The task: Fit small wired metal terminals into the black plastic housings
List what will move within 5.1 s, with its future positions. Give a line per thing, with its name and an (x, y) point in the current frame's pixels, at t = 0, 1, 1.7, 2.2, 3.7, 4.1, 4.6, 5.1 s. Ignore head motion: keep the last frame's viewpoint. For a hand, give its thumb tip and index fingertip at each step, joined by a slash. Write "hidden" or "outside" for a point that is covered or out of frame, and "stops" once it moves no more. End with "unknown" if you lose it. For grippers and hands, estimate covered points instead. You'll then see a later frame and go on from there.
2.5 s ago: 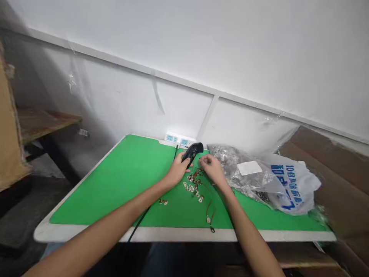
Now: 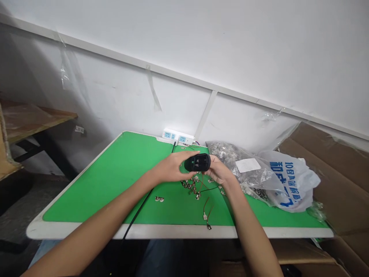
black plastic housing: (198, 162) (198, 166) (195, 162) (195, 162) (196, 153) (195, 157) stops
left hand: (195, 173)/(203, 154) (197, 175)/(203, 157) (197, 172)/(198, 152) (196, 170)/(196, 152) (197, 164)/(196, 141) (195, 166)/(196, 148) stops
right hand: (199, 164)/(199, 163) (199, 164)/(200, 164) (198, 157)/(198, 157) (197, 156)/(198, 158) (198, 153)/(200, 154) (195, 155)/(198, 156) (195, 156)/(197, 156) (197, 154)/(198, 154)

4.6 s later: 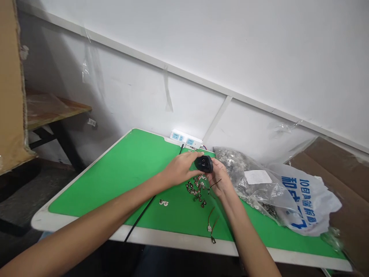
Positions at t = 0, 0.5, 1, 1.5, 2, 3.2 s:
left hand: (204, 173)/(206, 156) (203, 171)/(206, 154) (200, 171)/(204, 155) (198, 169)/(202, 155) (197, 169)/(200, 156) (203, 171)/(204, 147)
right hand: (204, 161)/(206, 161) (207, 159)/(207, 159) (206, 159)/(204, 160) (204, 158)/(202, 159) (203, 157)/(210, 156) (211, 157)/(212, 155)

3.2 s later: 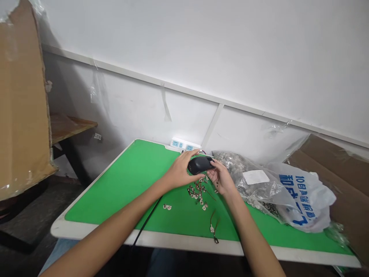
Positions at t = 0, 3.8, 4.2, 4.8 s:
black plastic housing: hidden hidden outside (195, 166)
left hand: (202, 174)/(202, 151) (206, 163)/(202, 170) (199, 170)/(201, 167) (185, 165)/(195, 163)

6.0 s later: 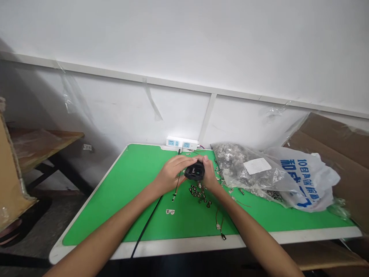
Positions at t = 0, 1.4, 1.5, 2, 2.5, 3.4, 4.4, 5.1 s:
black plastic housing: (195, 171) (177, 162) (177, 161) (179, 161) (181, 161) (184, 157) stops
small metal terminal: hidden hidden hidden hidden hidden (196, 161) (190, 165) (189, 165)
left hand: (193, 175)/(199, 161) (176, 148)/(176, 151) (177, 148)/(177, 150) (178, 153)/(178, 148) (180, 156)/(180, 151) (187, 162)/(184, 152) (190, 164)/(190, 155) (187, 162)/(188, 155)
right hand: (204, 155)/(190, 163) (203, 183)/(200, 183) (204, 183)/(200, 185) (199, 185)/(196, 185) (197, 185)/(194, 185) (196, 158)/(197, 159) (188, 162)/(190, 164) (189, 162)/(190, 165)

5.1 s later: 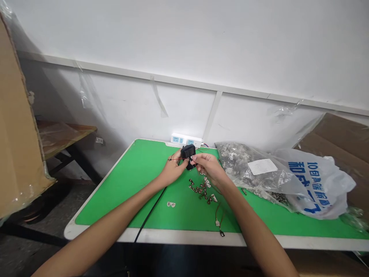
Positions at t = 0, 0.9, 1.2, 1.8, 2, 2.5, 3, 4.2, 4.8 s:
black plastic housing: (188, 154) (193, 154) (194, 155) (197, 161) (197, 163) (196, 165) (194, 161) stops
small metal terminal: (191, 161) (197, 159) (200, 160) hidden hidden hidden hidden hidden hidden
left hand: (189, 158)/(191, 151) (195, 163)/(191, 143) (195, 163)/(192, 143) (195, 170)/(200, 154) (196, 173)/(201, 156) (197, 175)/(201, 157) (198, 174)/(195, 154) (196, 168)/(192, 150) (196, 170)/(194, 152)
right hand: (191, 158)/(192, 161) (198, 156)/(199, 157) (199, 155)/(200, 156) (199, 161)/(201, 161) (200, 163)/(201, 164) (199, 164)/(199, 163) (196, 162)/(197, 158) (195, 154)/(198, 156) (193, 156)/(197, 158)

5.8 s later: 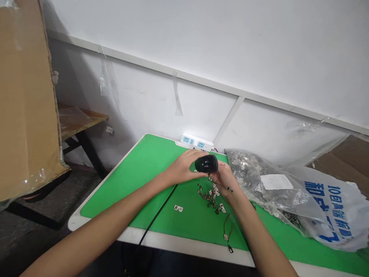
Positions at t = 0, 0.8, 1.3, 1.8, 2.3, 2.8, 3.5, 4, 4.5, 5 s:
left hand: (208, 177)/(212, 156) (208, 177)/(210, 155) (205, 172)/(208, 155) (203, 171)/(204, 159) (203, 173)/(208, 163) (209, 175)/(211, 151) (209, 177)/(214, 156) (204, 174)/(210, 156) (206, 176)/(212, 156) (211, 177)/(216, 153)
right hand: (207, 163)/(208, 164) (208, 160)/(209, 163) (208, 159)/(208, 162) (210, 164)/(207, 165) (210, 166)/(207, 166) (211, 159)/(209, 162) (211, 161)/(212, 164) (212, 160)/(211, 164) (210, 162)/(211, 166) (214, 160)/(214, 165)

